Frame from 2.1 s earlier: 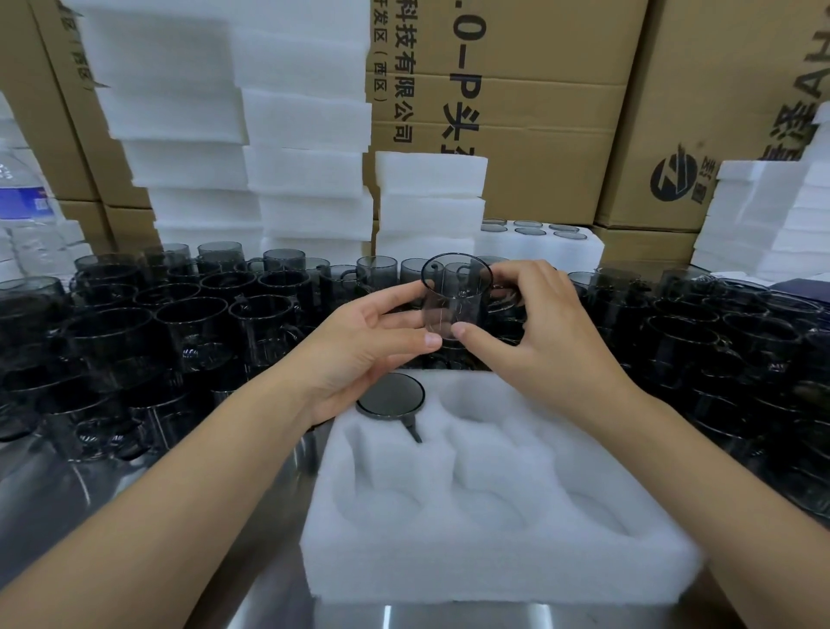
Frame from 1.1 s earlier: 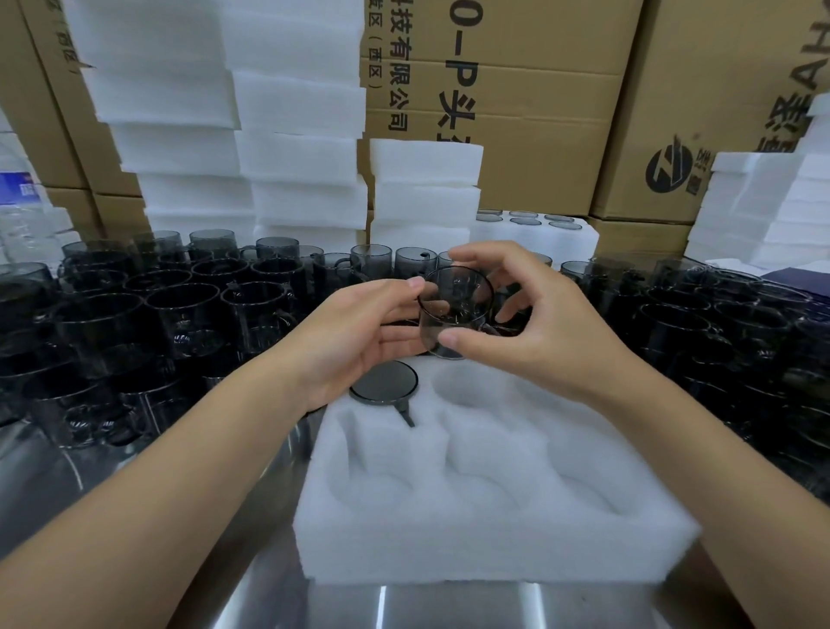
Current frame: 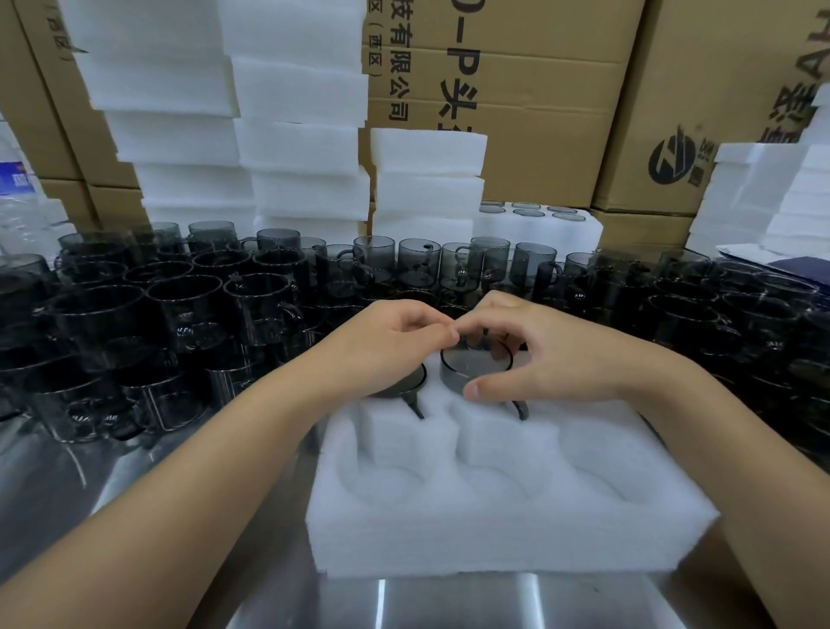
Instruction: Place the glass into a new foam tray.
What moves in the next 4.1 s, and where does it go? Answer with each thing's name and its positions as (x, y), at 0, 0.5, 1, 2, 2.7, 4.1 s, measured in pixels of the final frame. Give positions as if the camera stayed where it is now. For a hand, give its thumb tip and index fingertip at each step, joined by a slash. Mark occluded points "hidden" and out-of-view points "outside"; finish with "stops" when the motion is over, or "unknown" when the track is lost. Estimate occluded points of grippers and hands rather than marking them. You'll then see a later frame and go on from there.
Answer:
smoky glass mug: hidden hidden (586, 275) (575, 278) (508, 265) (499, 275)
left hand: (458, 333)/(468, 336) (446, 375)/(470, 333) (450, 375)/(473, 337) (451, 369)/(478, 344) (492, 249)/(503, 264) (469, 264)/(490, 268)
right hand: (456, 392)/(434, 346) (465, 351)/(458, 358) (494, 280)/(486, 284) (553, 288)/(559, 273) (490, 291)/(501, 281) (496, 291)/(497, 234)

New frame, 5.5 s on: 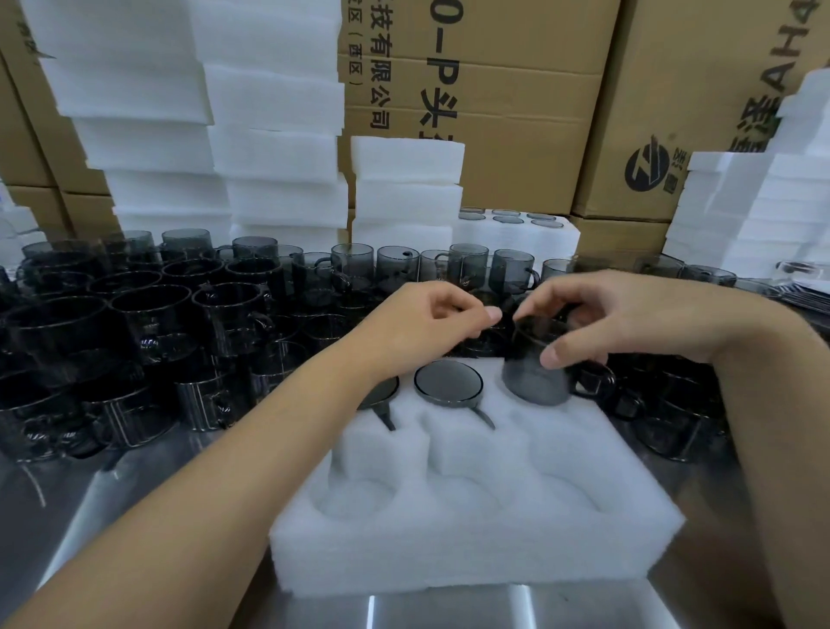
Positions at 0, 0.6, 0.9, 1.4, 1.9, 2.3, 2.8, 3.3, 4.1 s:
smoky glass mug: (542, 363) (533, 373) (530, 381) (535, 383) (533, 384) stops
smoky glass mug: hidden hidden hidden hidden hidden hidden (627, 303) (539, 292) (448, 278)
left hand: (497, 307)/(491, 315) (518, 339)/(496, 365) (516, 367)/(501, 369) (518, 373)/(501, 371) (514, 387)/(500, 374) (513, 384)/(501, 376) (513, 382)/(500, 377) (507, 309)/(501, 317) (437, 238)/(460, 273)
right hand: (537, 364)/(508, 326) (518, 387)/(504, 350) (523, 397)/(499, 361) (539, 359)/(555, 366) (529, 372)/(558, 373) (597, 255)/(598, 257) (624, 307)/(630, 296) (538, 264)/(542, 260) (446, 319)/(453, 250)

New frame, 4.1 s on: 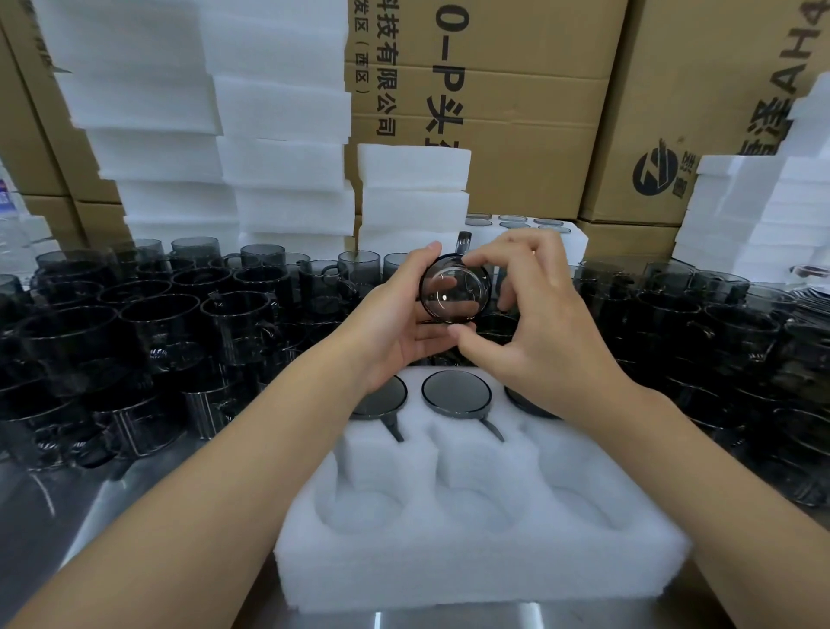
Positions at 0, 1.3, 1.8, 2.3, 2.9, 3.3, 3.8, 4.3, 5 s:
smoky glass mug: (455, 287) (456, 278) (449, 281) (415, 305) (366, 466) (358, 472) (357, 482) stops
left hand: (444, 246)/(467, 281) (420, 241)/(472, 298) (436, 253)/(468, 290) (386, 264)/(428, 279) (323, 438)/(404, 352) (327, 453)/(397, 342) (331, 482)/(404, 358) (335, 487)/(404, 366) (432, 325)/(445, 299)
right hand: (453, 328)/(460, 259) (508, 264)/(491, 230) (501, 274)/(482, 234) (393, 347)/(390, 222) (339, 523)/(310, 410) (321, 516)/(315, 410) (338, 542)/(325, 443) (361, 530)/(345, 439) (573, 295)/(610, 292)

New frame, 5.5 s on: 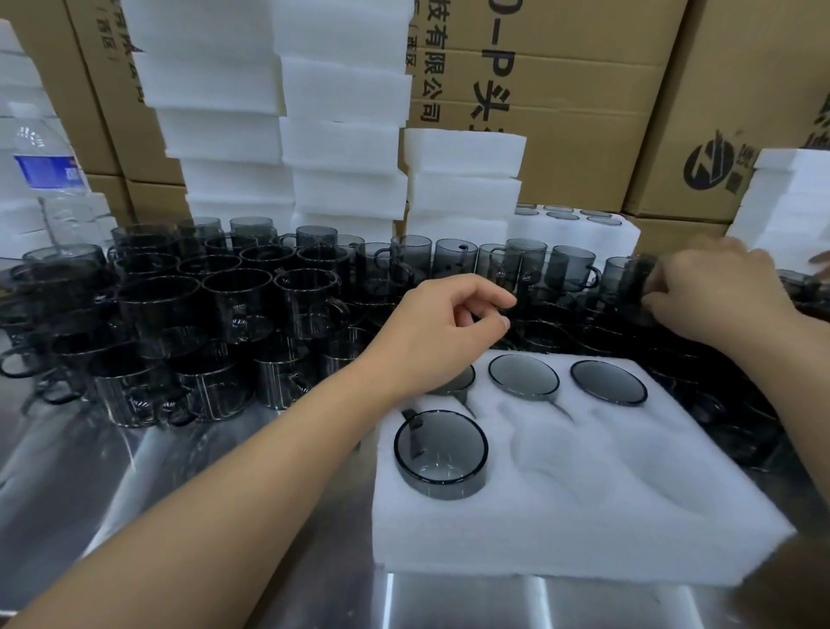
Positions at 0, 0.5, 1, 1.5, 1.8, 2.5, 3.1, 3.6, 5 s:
smoky glass mug: (645, 291) (514, 290) (510, 301) (519, 298) (518, 297) (520, 305) (530, 308) (576, 423) (556, 461)
left hand: (504, 317)/(521, 304) (511, 280)/(496, 278) (503, 257)/(510, 303) (510, 288)/(520, 298) (504, 295)/(521, 295) (504, 263)/(514, 295) (512, 315)/(498, 302) (500, 302)/(516, 300) (531, 462)/(553, 358)
right hand: (648, 290)/(661, 283) (526, 311)/(530, 306) (516, 341)/(511, 317) (508, 351)/(539, 262) (515, 348)/(543, 257) (527, 349)/(527, 241) (516, 353)/(510, 266) (603, 456)/(540, 370) (579, 483)/(516, 383)

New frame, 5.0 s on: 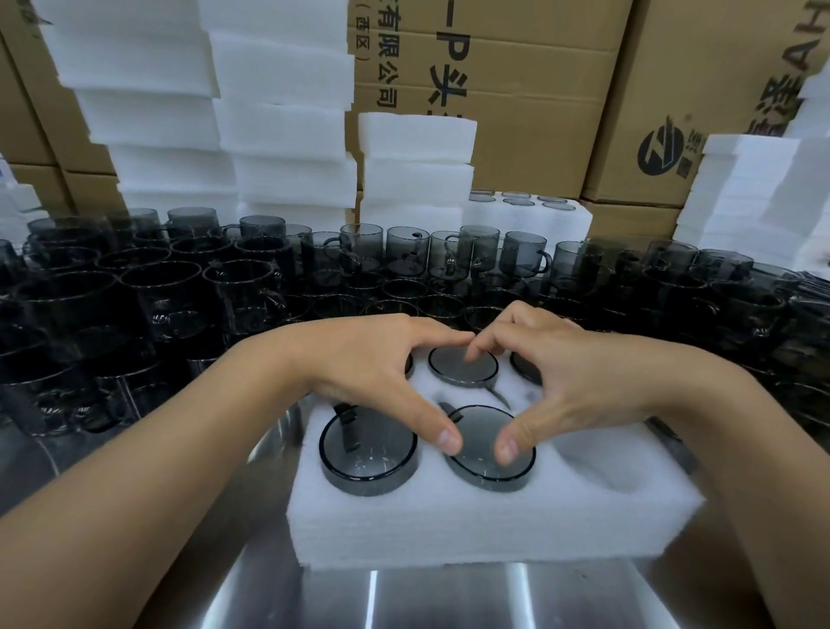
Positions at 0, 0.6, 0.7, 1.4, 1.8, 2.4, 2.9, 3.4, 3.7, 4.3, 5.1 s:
smoky glass mug: (245, 296) (240, 284) (241, 290) (405, 238) (471, 289) (490, 282) (493, 281) (476, 289) (487, 301) (623, 401) (604, 443)
left hand: (460, 449)/(495, 343) (289, 257)/(246, 256) (287, 273)/(248, 266) (420, 265)/(418, 254) (469, 310)/(463, 303) (474, 324)/(447, 237) (457, 306)/(446, 300) (432, 278)/(440, 280) (435, 277)/(449, 279) (473, 301)/(493, 273) (466, 313)/(464, 325)
right hand: (501, 467)/(454, 370) (496, 461)/(454, 376) (482, 438)/(455, 371) (493, 257)/(471, 286) (491, 261)/(474, 273) (511, 276)/(496, 251) (518, 287)/(495, 243) (499, 267)/(485, 255) (491, 296)/(471, 255) (664, 446)/(567, 377) (478, 330)/(449, 282)

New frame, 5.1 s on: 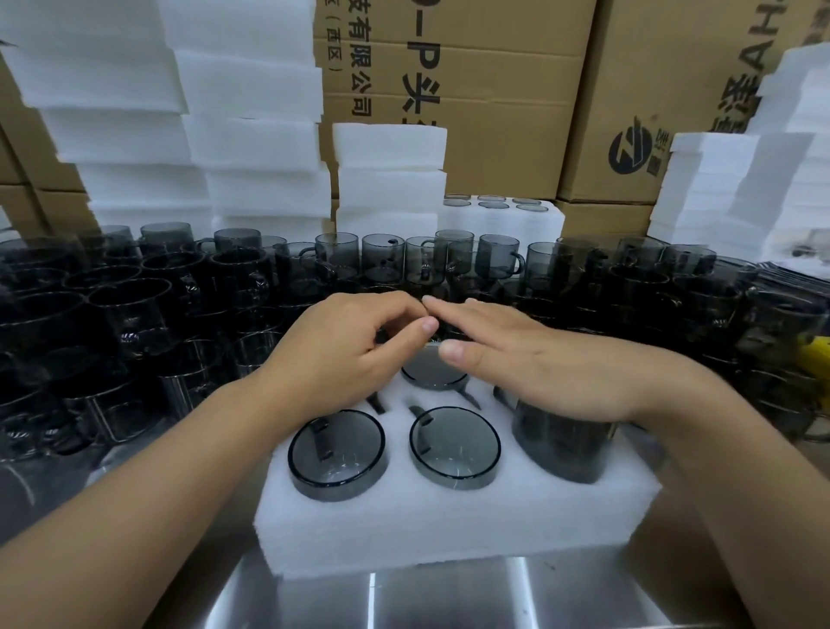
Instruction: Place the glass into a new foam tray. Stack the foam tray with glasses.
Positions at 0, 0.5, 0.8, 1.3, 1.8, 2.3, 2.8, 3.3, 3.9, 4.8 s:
white foam tray: (454, 457) (454, 457) (454, 457) (441, 457) (571, 56) (524, 137) (495, 181) stops
smoky glass mug: (434, 370) (434, 370) (434, 370) (434, 370) (572, 22) (534, 120) hidden hidden hidden hidden
smoky glass mug: (511, 365) (511, 365) (511, 365) (511, 365) (636, 32) (576, 128) hidden hidden hidden hidden
smoky glass mug: (337, 453) (337, 453) (337, 453) (337, 453) (505, 21) (487, 127) (456, 158) hidden hidden hidden
smoky glass mug: (455, 446) (455, 446) (455, 446) (455, 446) (584, 39) (532, 136) hidden hidden hidden hidden
smoky glass mug: (564, 438) (567, 459) (560, 455) (560, 455) (663, 56) hidden hidden hidden hidden hidden
white foam tray: (390, 145) (390, 145) (390, 145) (390, 145) (390, 145) (394, 126) (387, 129) (389, 52) (394, 306) (459, 454)
left hand: (433, 318)/(434, 330) (417, 328)/(389, 354) (419, 332)/(393, 357) (329, 623)/(354, 523) (484, 72)/(515, 6) (369, 140)/(376, 114) (350, 144)/(363, 113) (312, 110)/(335, 90) (264, 258)/(254, 250) (504, 367)/(526, 340)
right hand: (440, 334)/(417, 288) (426, 410)/(403, 334) (450, 360)/(414, 340) (507, 549)/(446, 450) (613, 112)/(594, 48) (558, 154)/(540, 136) (490, 155)/(474, 115) (396, 83)/(397, 80) (485, 351)/(447, 287) (502, 425)/(470, 419)

